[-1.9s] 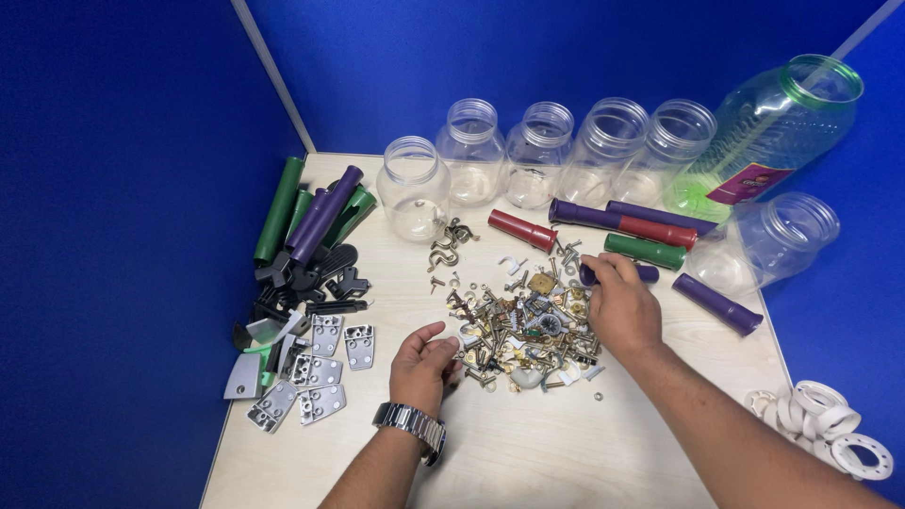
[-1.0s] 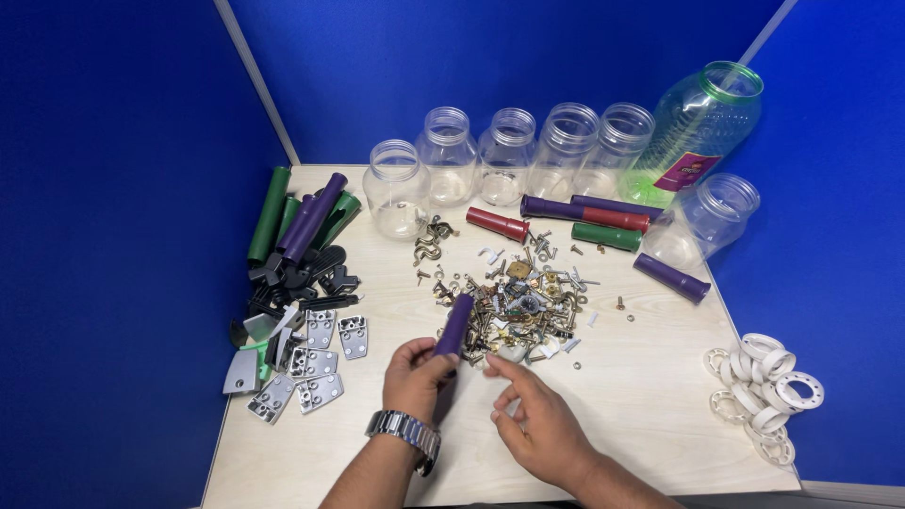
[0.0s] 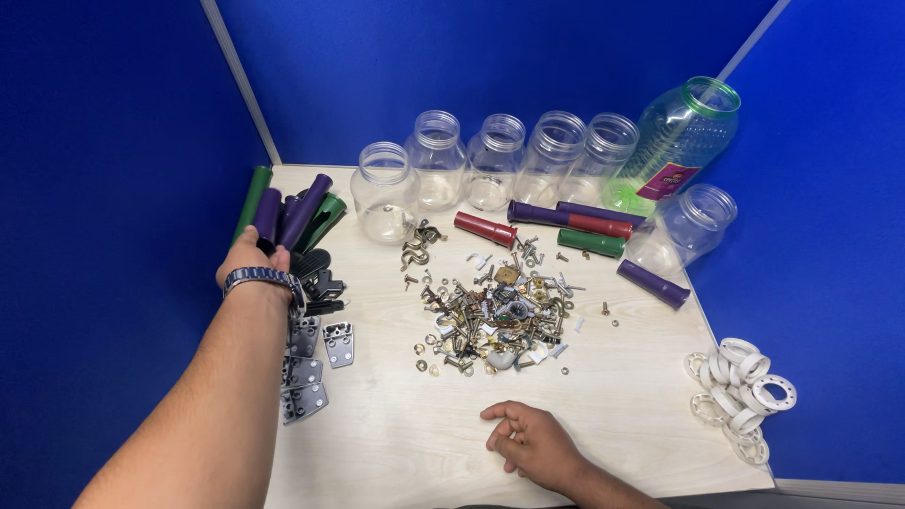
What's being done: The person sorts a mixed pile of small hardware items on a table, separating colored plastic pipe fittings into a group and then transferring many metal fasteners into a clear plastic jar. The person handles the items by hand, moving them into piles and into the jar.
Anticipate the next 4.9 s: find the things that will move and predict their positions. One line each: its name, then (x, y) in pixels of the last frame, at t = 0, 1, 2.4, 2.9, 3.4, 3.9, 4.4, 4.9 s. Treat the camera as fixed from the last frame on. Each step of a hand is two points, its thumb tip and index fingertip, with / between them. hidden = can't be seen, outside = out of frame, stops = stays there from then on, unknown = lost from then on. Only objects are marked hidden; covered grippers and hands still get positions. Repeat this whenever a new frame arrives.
short purple plastic tube: (266, 221) (287, 210) stops
short purple plastic tube: (653, 283) (660, 274) (473, 392) (390, 312) (275, 222) (254, 207) (261, 211) (261, 211)
left hand: (247, 227)/(257, 237) (403, 298)/(405, 295) (479, 390)/(471, 372) (357, 308)/(372, 325) (265, 234)/(277, 242) (232, 210)/(212, 230) (370, 305)/(369, 303) (405, 319)/(400, 309)
right hand: (495, 444)/(486, 421) (614, 309)/(631, 272) (494, 409)/(477, 369) (489, 432)/(491, 426) (486, 433)/(486, 423) (489, 431)/(489, 423) (495, 392)/(491, 387) (498, 277)/(503, 249)

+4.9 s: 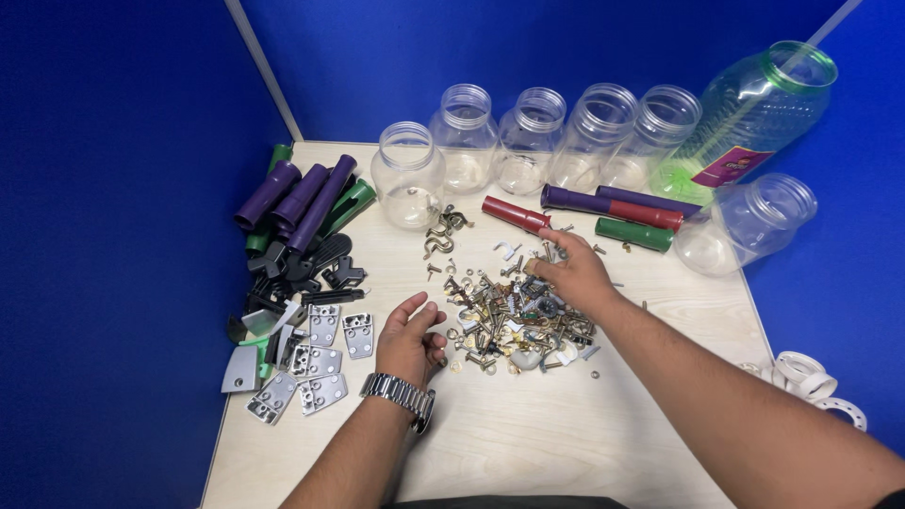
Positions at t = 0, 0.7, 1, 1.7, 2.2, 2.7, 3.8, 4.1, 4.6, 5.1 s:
red flared plastic tube: (516, 215) (528, 211) (508, 322) (470, 321) (313, 207) (267, 177) (279, 186) stops
green plastic tube: (633, 233) (633, 233) (633, 233) (633, 233) (633, 233) (633, 233) (633, 233) (633, 233) (632, 238) (526, 347)
left hand: (432, 307)/(427, 295) (432, 317)/(425, 306) (455, 335)/(434, 315) (442, 340)/(448, 341) (281, 210)/(306, 233) (228, 190)/(249, 208) (435, 287)/(435, 285) (425, 304)/(425, 300) (434, 317)/(434, 314) (483, 345)/(477, 321)
right hand: (533, 267)/(540, 236) (551, 250)/(553, 226) (557, 332)/(547, 313) (544, 389)/(539, 373) (532, 435)/(530, 425) (530, 432)/(528, 422) (621, 274)/(649, 244) (634, 269)/(660, 239) (647, 270)/(657, 250) (571, 361)/(564, 338)

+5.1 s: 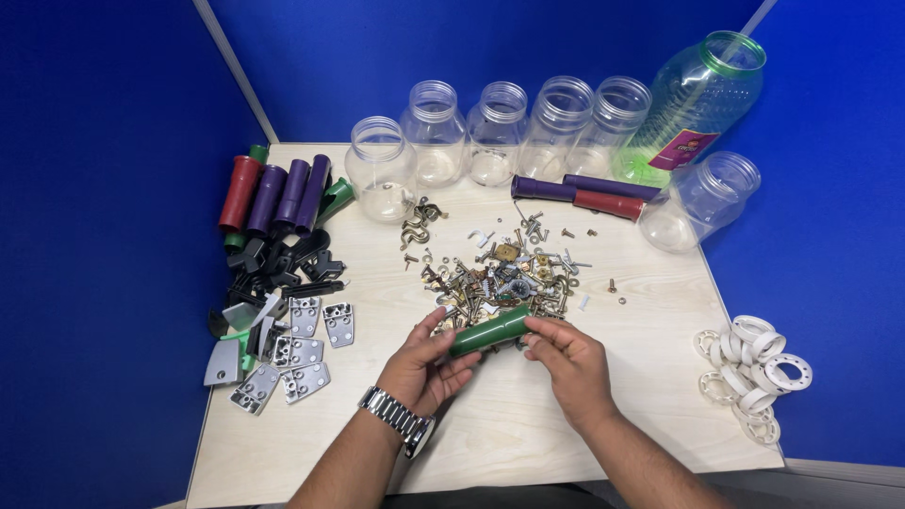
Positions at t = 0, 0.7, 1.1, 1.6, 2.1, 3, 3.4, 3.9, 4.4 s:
green plastic tube: (491, 331) (391, 308) (299, 243) (304, 182) (334, 159) stops
red flared plastic tube: (609, 204) (609, 204) (609, 204) (609, 204) (609, 204) (601, 199) (598, 233) (543, 262) (471, 317)
left hand: (449, 332)/(445, 312) (367, 326)/(383, 330) (268, 257)/(303, 275) (261, 231)/(278, 237) (391, 309)/(395, 307) (405, 315)/(406, 314) (409, 313)/(409, 311) (413, 316)/(414, 312) (449, 330)/(439, 313)
right hand: (534, 340)/(527, 320) (520, 395)/(515, 384) (517, 398)/(513, 385) (518, 397)/(515, 383) (531, 363)/(525, 354) (593, 247)/(609, 199) (611, 252)/(610, 225) (556, 286)/(558, 254) (499, 336)/(487, 301)

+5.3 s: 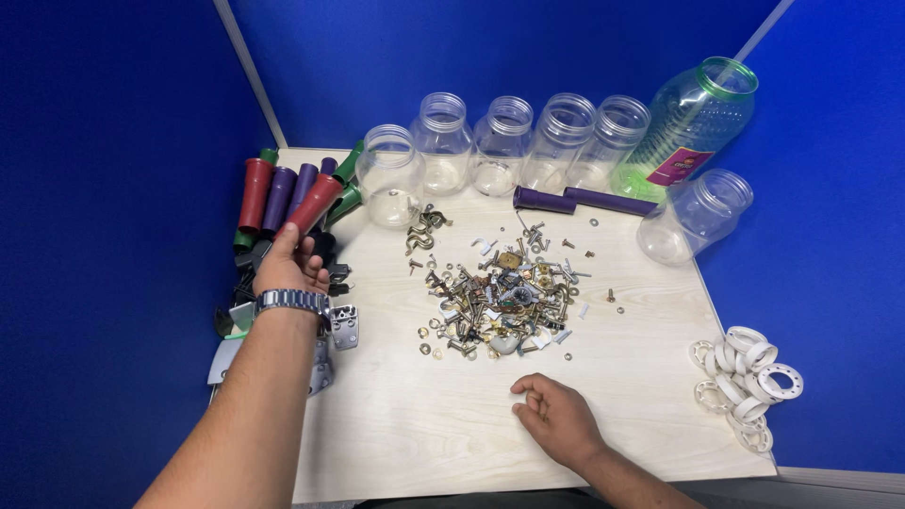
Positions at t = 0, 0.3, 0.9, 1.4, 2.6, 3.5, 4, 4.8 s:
red flared plastic tube: (312, 206) (297, 175) (315, 181) stops
short purple plastic tube: (544, 201) (544, 201) (544, 201) (544, 201) (537, 248) (433, 279) (306, 190) (282, 193)
left hand: (290, 226)/(301, 240) (271, 186)/(282, 206) (342, 269)/(350, 275) (389, 274)/(391, 273) (393, 282)/(394, 281) (401, 295)/(402, 295) (272, 209)/(304, 222) (331, 237)/(332, 234)
right hand: (519, 410)/(519, 396) (515, 410)/(515, 398) (520, 373)/(518, 366) (547, 268)/(549, 240) (559, 262)/(548, 236) (498, 332)/(487, 291) (513, 397)/(501, 370) (510, 372)/(505, 363)

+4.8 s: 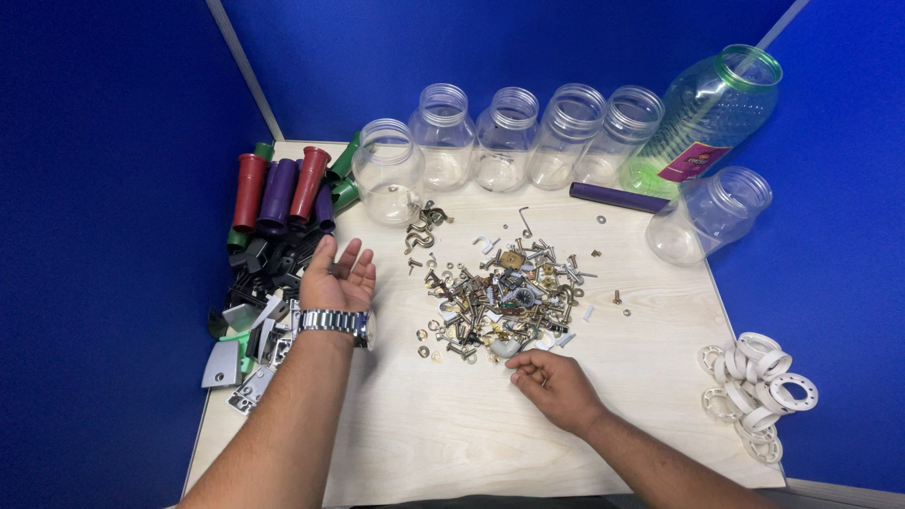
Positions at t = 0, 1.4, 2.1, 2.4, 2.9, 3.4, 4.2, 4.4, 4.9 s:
long purple plastic tube: (619, 198) (618, 210) (589, 238) (546, 241) (481, 296) (467, 302) (287, 200) (251, 188) (263, 180)
left hand: (329, 241)/(331, 237) (386, 279)/(386, 274) (385, 302)/(387, 296) (384, 313)/(387, 305) (386, 318)/(387, 308) (397, 326)/(402, 317) (255, 238)/(293, 251) (196, 217)/(256, 226) (271, 255)/(292, 245)
right hand: (515, 378)/(510, 368) (596, 233)/(600, 190) (576, 265)/(559, 238) (557, 282)/(541, 257) (514, 307)/(523, 282) (531, 314)/(527, 286) (503, 371)/(504, 376) stops

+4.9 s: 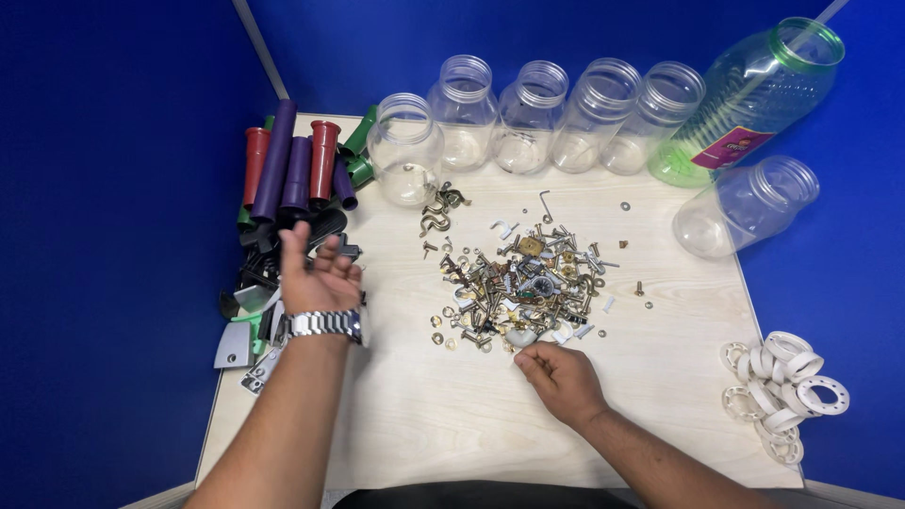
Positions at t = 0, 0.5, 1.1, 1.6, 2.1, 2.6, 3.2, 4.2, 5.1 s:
left hand: (282, 235)/(304, 224) (483, 375)/(434, 304) (494, 341)/(438, 274) (469, 269)/(419, 218) (489, 273)/(452, 217) (493, 232)/(458, 183) (517, 287)/(496, 236) (499, 379)/(441, 300) (500, 385)/(440, 308)
right hand: (520, 360)/(523, 365) (585, 349)/(619, 313) (576, 274)/(615, 241) (584, 232)/(620, 197) (561, 250)/(579, 206) (519, 239)/(537, 197) (519, 285)/(517, 239) (579, 295)/(611, 253) (516, 350)/(540, 283)

